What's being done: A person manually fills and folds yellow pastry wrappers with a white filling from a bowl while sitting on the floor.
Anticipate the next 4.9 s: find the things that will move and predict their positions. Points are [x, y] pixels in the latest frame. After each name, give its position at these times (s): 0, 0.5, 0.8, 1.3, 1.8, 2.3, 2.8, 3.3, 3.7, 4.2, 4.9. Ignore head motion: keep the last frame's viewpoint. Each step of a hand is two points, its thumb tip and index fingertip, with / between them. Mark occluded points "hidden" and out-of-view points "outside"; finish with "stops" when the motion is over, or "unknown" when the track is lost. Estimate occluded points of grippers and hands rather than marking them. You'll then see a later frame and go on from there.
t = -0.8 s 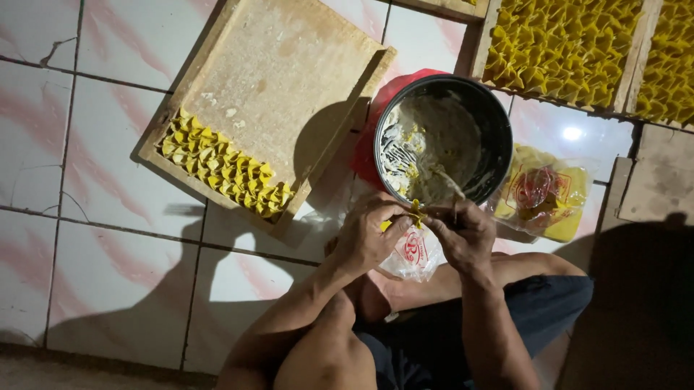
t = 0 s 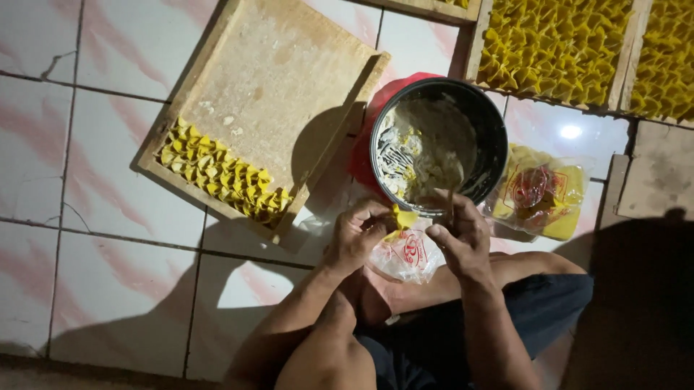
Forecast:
metal fork: [451, 192] [447, 188] [440, 189] [446, 182] [414, 208] [466, 179] [463, 179] [471, 178] [474, 183] [431, 201] [432, 203]
folded yellow pastry wrapper: [402, 220] [403, 221] [402, 222] [396, 218] [394, 217] [269, 171] [275, 193] stops
left hand: [391, 222]/[395, 219] [399, 225]/[400, 221] [397, 226]/[399, 220] [395, 219]/[398, 212] [385, 226]/[390, 218] [272, 173]/[274, 167] [276, 186]/[278, 184] [376, 226]/[380, 224] [372, 243]/[379, 245] [390, 236]/[394, 233] [400, 236]/[385, 247]
right hand: [427, 224]/[437, 190] [415, 224]/[431, 199] [412, 225]/[429, 193] [422, 213]/[439, 190] [400, 222]/[415, 208] [441, 206]/[464, 182] [440, 207]/[458, 185] [443, 204]/[461, 184] [450, 208]/[465, 187] [409, 232]/[414, 222] [405, 234]/[417, 223]

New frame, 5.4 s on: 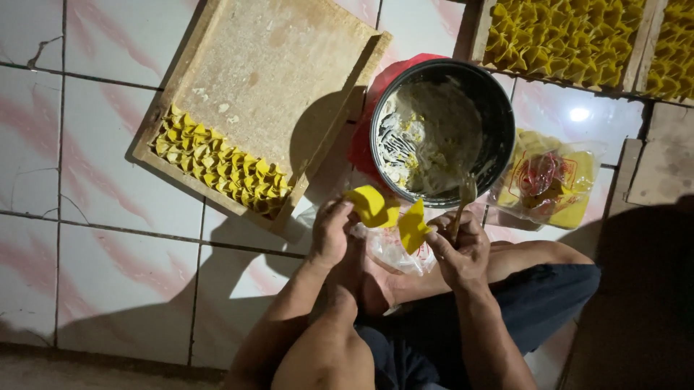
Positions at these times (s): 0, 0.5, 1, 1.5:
metal fork: [463, 203] [437, 161] [417, 152] [419, 161]
yellow pastry wrapper: [412, 226] [385, 216] stops
left hand: [352, 195]/[359, 206] [360, 197]/[362, 199] [345, 184]/[357, 187] [339, 184]/[356, 174]
right hand: [428, 233]/[443, 225] [453, 188]/[445, 172] [438, 180]/[439, 168] [437, 178]/[443, 185]

